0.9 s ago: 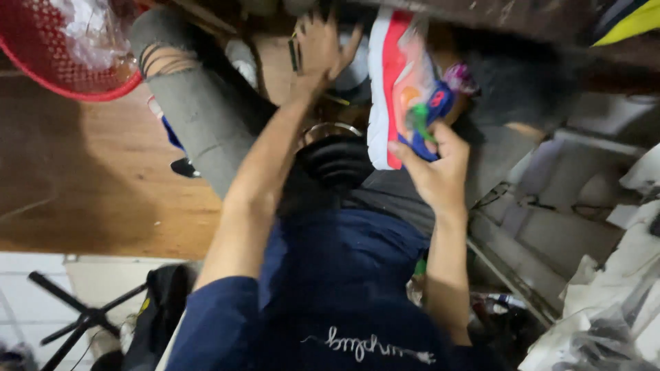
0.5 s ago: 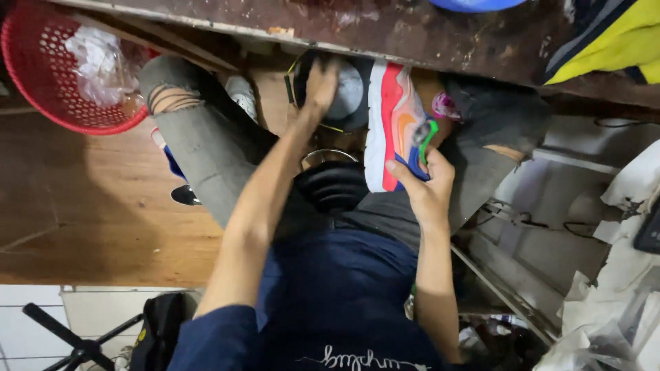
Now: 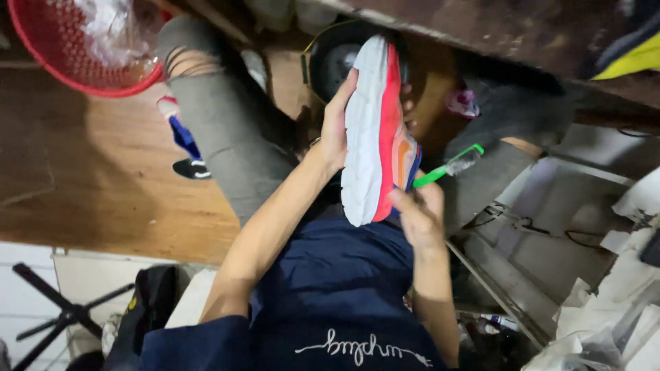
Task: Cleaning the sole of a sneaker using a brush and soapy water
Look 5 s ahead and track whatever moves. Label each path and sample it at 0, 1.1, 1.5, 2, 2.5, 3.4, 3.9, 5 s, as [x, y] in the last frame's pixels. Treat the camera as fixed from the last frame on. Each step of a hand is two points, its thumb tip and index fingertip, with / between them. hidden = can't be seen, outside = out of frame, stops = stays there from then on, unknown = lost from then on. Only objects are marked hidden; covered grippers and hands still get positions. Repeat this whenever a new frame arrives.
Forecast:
sneaker with white and red sole: [378, 134] [374, 154] [371, 147] [370, 139] [370, 137] [367, 134] [370, 140] [381, 162]
green toothbrush: [441, 171] [391, 162] [391, 174] [405, 159] [414, 152] [419, 148] [414, 163] [404, 194]
left hand: [356, 72]/[404, 77] [375, 102]/[393, 89] [370, 87]/[389, 80] [359, 78]/[375, 63] [359, 80]/[374, 62] [358, 75]/[370, 48] [365, 83]/[374, 60] [393, 101]/[398, 80]
right hand: [400, 190]/[403, 163] [407, 126]/[426, 131] [408, 142]/[423, 151] [434, 130]/[443, 140] [452, 117]/[460, 134] [445, 121]/[451, 134] [449, 129]/[459, 164] [434, 137]/[451, 167]

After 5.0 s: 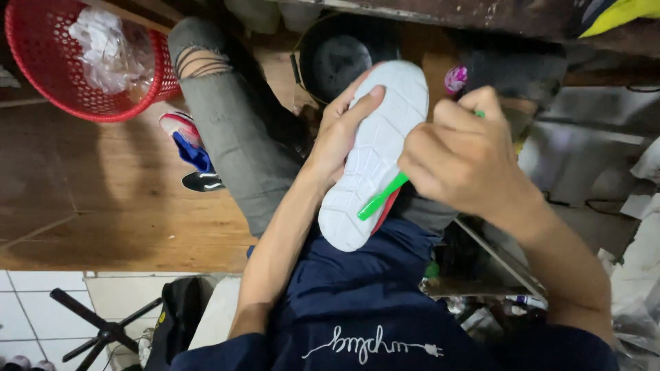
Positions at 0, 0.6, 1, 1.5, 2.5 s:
sneaker with white and red sole: [375, 153] [371, 144] [362, 149] [367, 143] [365, 134]
green toothbrush: [398, 182] [421, 130] [485, 110] [402, 161] [390, 175]
left hand: [379, 89]/[383, 66] [364, 82]/[367, 62] [356, 81]/[368, 58] [357, 79]/[365, 56] [352, 72]/[355, 46]
right hand: [422, 120]/[444, 149] [443, 98]/[456, 136] [582, 79]/[587, 69] [453, 103]/[456, 138] [436, 115]/[439, 159]

